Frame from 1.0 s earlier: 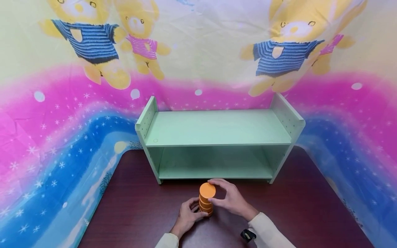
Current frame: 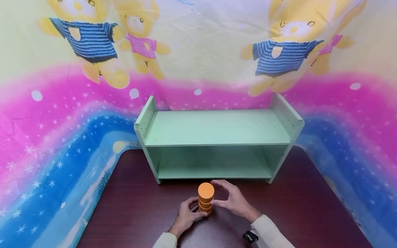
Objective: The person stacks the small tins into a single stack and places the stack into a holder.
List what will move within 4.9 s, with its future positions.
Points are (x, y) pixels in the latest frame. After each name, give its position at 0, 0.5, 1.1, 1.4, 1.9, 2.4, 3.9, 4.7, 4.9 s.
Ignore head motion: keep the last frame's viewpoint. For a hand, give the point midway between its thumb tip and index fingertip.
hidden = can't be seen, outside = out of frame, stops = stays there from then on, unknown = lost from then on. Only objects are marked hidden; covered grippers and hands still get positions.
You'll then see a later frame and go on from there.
small orange tin: (206, 192) (206, 192) (206, 192) (206, 192) (206, 192) (206, 192) (210, 186) (212, 181) (213, 180)
stack of orange tins: (205, 206) (205, 206) (205, 206) (205, 206) (206, 206) (206, 206) (209, 202) (211, 198) (212, 196)
left hand: (207, 207) (207, 207) (206, 207) (206, 208) (207, 209) (207, 209) (209, 204) (210, 199) (211, 199)
right hand: (213, 193) (215, 201) (213, 206) (213, 207) (210, 208) (209, 208) (212, 203) (214, 199) (214, 198)

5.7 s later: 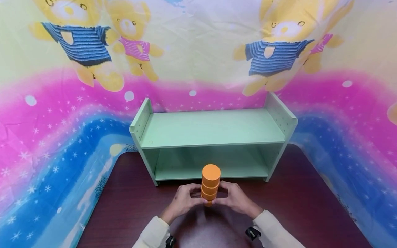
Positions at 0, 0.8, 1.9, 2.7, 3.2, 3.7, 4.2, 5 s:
small orange tin: (211, 175) (213, 167) (212, 152) (214, 140) (212, 132) (211, 123) (211, 114) (210, 106)
stack of orange tins: (210, 193) (211, 186) (210, 174) (212, 163) (211, 156) (210, 148) (210, 139) (209, 130)
left hand: (209, 196) (211, 189) (209, 177) (211, 167) (210, 160) (209, 153) (209, 144) (208, 136)
right hand: (213, 195) (215, 189) (213, 176) (215, 166) (214, 159) (214, 152) (213, 143) (212, 135)

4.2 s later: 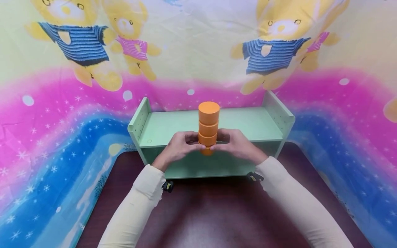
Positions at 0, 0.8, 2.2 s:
small orange tin: (209, 112) (208, 105) (206, 97)
stack of orange tins: (208, 138) (207, 129) (206, 121)
left hand: (207, 143) (206, 134) (206, 126)
right hand: (211, 142) (210, 134) (210, 126)

